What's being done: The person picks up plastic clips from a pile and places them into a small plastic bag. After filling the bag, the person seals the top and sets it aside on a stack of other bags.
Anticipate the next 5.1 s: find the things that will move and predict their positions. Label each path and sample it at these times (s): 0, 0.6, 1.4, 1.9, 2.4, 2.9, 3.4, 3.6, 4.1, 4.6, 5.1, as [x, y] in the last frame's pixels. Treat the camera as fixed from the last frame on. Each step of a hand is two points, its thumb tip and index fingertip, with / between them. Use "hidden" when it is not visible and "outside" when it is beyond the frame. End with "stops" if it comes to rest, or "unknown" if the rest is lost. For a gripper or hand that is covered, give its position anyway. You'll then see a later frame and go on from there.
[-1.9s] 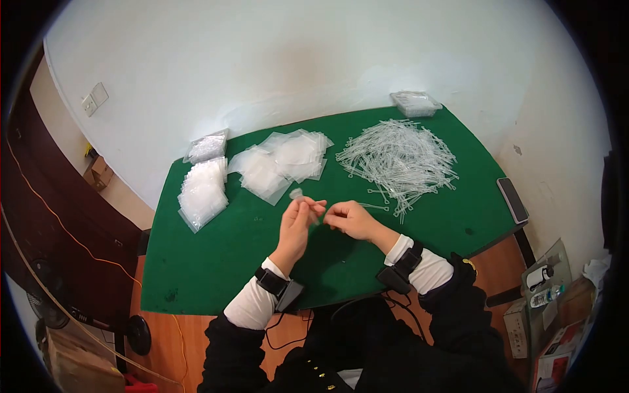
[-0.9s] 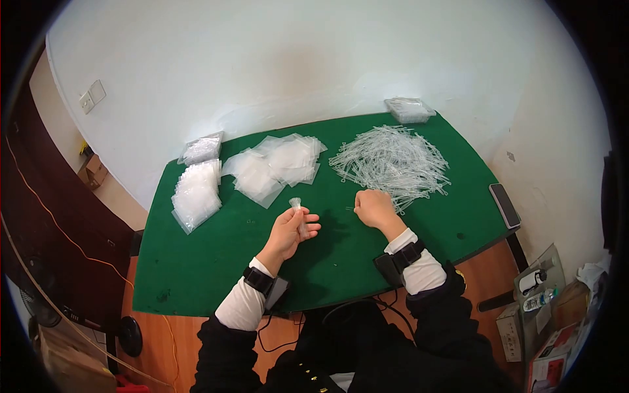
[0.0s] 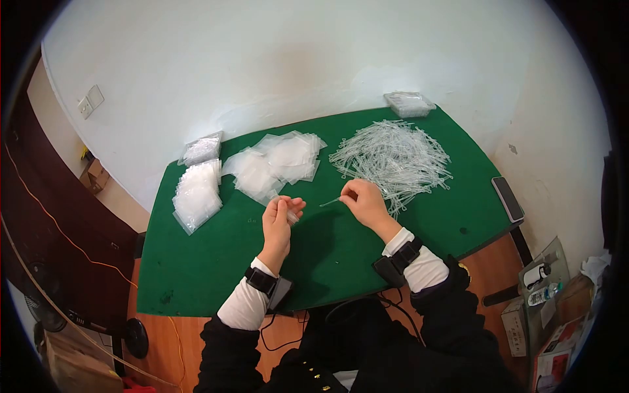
bundle of clear plastic clips: [291, 214] [293, 206] [310, 206] [310, 208] [307, 206] [319, 215] stops
single clear plastic clip: [333, 200] [318, 193] [314, 206] hidden hidden hidden hidden hidden hidden hidden hidden
left hand: [282, 199]/[291, 200] [292, 201]/[302, 202] [307, 210]/[318, 207] [311, 212]/[319, 212] [308, 209]/[316, 208] [323, 223]/[323, 222] [324, 224]/[327, 222] [324, 223]/[326, 222] [323, 221]/[325, 217] stops
right hand: [346, 197]/[348, 196] [330, 202]/[331, 204] [319, 217]/[321, 220] [317, 218]/[318, 218] [324, 208]/[325, 203] [318, 220]/[320, 217] [320, 222]/[322, 219] [320, 220]/[322, 218] stops

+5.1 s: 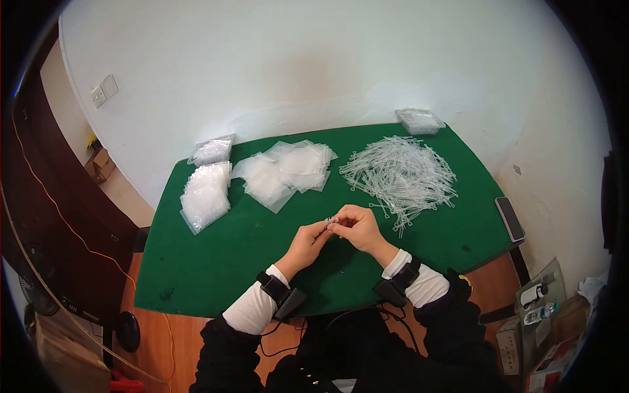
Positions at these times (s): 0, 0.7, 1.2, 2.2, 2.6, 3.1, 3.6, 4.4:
bundle of clear plastic clips: [329, 223] [328, 227] [296, 205] [281, 208] [279, 211] [287, 211] [298, 213] [317, 228]
small clear zip bag: hidden [271, 194] [271, 194] [321, 220] [321, 219] [312, 215] [308, 213] [326, 252]
left hand: [331, 231]/[336, 224] [335, 235]/[336, 231] [314, 219]/[319, 218] [272, 198]/[279, 194] [271, 201]/[276, 197] [275, 202]/[281, 197] [286, 203]/[295, 200] [306, 231]/[308, 225]
right hand: [331, 227]/[333, 225] [330, 234]/[332, 229] [307, 202]/[308, 197] [340, 223]/[332, 212] [313, 234]/[307, 199] [304, 227]/[301, 194] [302, 221]/[302, 189] [315, 212]/[313, 211]

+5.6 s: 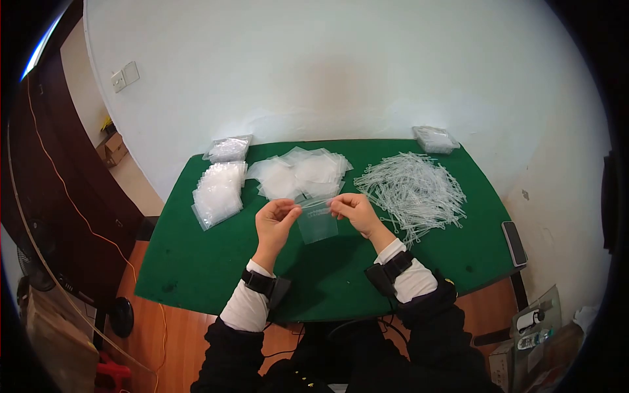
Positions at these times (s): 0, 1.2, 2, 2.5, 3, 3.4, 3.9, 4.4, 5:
bundle of clear plastic clips: [316, 207] [322, 231] [325, 230] [308, 216] [322, 221] [322, 224] [326, 230] [332, 239] [332, 248]
small clear zip bag: [317, 220] [320, 229] [323, 228] [308, 212] [320, 217] [320, 221] [322, 228] [331, 237] [332, 244]
left hand: [296, 210]/[293, 202] [298, 210]/[317, 212] [303, 214]/[314, 216] [291, 205]/[306, 202] [292, 206]/[298, 204] [308, 214]/[311, 216] [312, 219]/[313, 225] [314, 224]/[314, 228] [317, 226]/[316, 229]
right hand: [336, 200]/[329, 206] [327, 207]/[331, 215] [329, 207]/[335, 211] [309, 228]/[314, 202] [329, 204]/[318, 204] [329, 203]/[325, 213] [327, 206]/[330, 217] [328, 208]/[328, 215] [322, 217]/[324, 222]

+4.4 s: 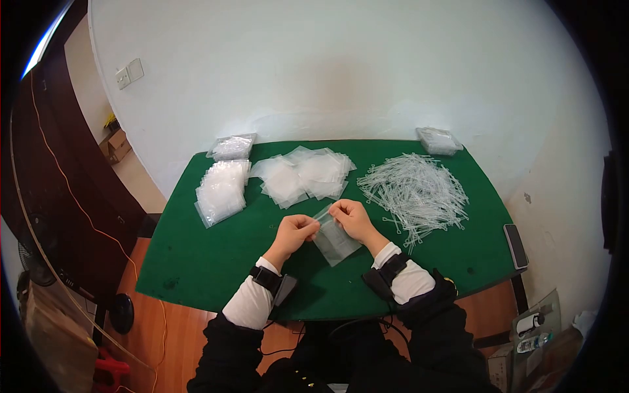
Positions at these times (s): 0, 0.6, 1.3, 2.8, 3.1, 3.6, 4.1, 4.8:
bundle of clear plastic clips: [335, 239] [335, 248] [339, 246] [339, 252] [340, 251] [346, 243] [347, 240] [338, 252]
small clear zip bag: [334, 236] [335, 244] [338, 243] [339, 249] [339, 248] [345, 239] [346, 236] [338, 248]
left hand: [317, 223]/[317, 227] [320, 225]/[319, 228] [319, 227]/[317, 229] [326, 231]/[323, 237] [326, 231]/[325, 240] [325, 231]/[324, 240] [324, 232]/[324, 241] [323, 230]/[321, 235]
right hand: [331, 207]/[331, 214] [325, 216]/[326, 221] [328, 220]/[326, 215] [324, 224]/[324, 225] [325, 222]/[325, 223] [333, 211]/[334, 214] [338, 207]/[339, 212] [323, 223]/[326, 227]

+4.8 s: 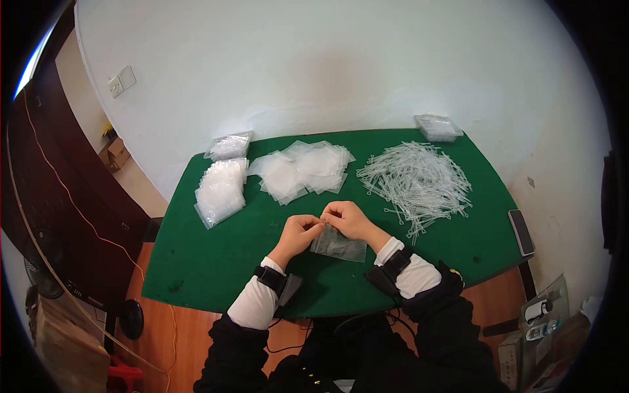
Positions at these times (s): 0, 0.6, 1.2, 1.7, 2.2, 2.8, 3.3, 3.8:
bundle of clear plastic clips: [340, 247] [346, 238] [344, 241] [342, 245] [346, 235] [345, 236] [333, 232] [333, 227]
small clear zip bag: [339, 243] [346, 234] [343, 237] [341, 242] [346, 232] [344, 234] [330, 229] [329, 226]
left hand: [323, 225]/[321, 230] [322, 230]/[323, 234] [324, 228]/[323, 232] [326, 227]/[323, 233] [324, 225]/[324, 231] [325, 225]/[330, 216] [315, 214]/[316, 215] [311, 216]/[313, 221]
right hand: [323, 217]/[326, 221] [330, 207]/[333, 211] [329, 208]/[332, 212] [326, 214]/[327, 218] [335, 202]/[339, 205] [332, 206]/[333, 213] [329, 208]/[327, 216] [338, 214]/[341, 217]

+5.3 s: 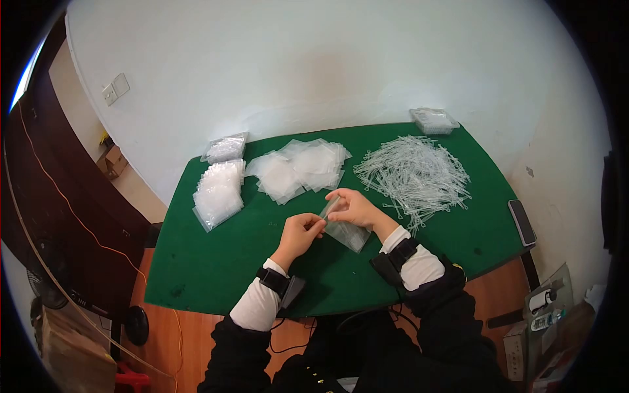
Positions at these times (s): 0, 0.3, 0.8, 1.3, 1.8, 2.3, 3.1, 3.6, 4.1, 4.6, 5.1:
bundle of clear plastic clips: [347, 231] [346, 234] [350, 230] [346, 238] [343, 242] [347, 235] [333, 211] [325, 219] [223, 212] [222, 212] hidden
small clear zip bag: [345, 227] [345, 230] [348, 227] [345, 234] [343, 238] [347, 231] [329, 205] [318, 217] [222, 209] stops
left hand: [323, 222]/[323, 225] [325, 223]/[324, 227] [326, 226]/[326, 231] [327, 223]/[326, 230] [326, 225]/[326, 230] [326, 227]/[325, 232] [316, 217]/[315, 222] [304, 226]/[304, 227] [213, 220]/[210, 221] [208, 222]/[195, 224] [247, 191]/[228, 177]
right hand: [330, 216]/[328, 202] [327, 219]/[325, 206] [337, 203]/[337, 194] [331, 210]/[331, 201] [326, 215]/[326, 208] [332, 207]/[332, 199] [346, 184]/[350, 190] [337, 193]/[344, 200] [333, 200]/[339, 207] [335, 202]/[340, 201] [368, 193]/[375, 185]

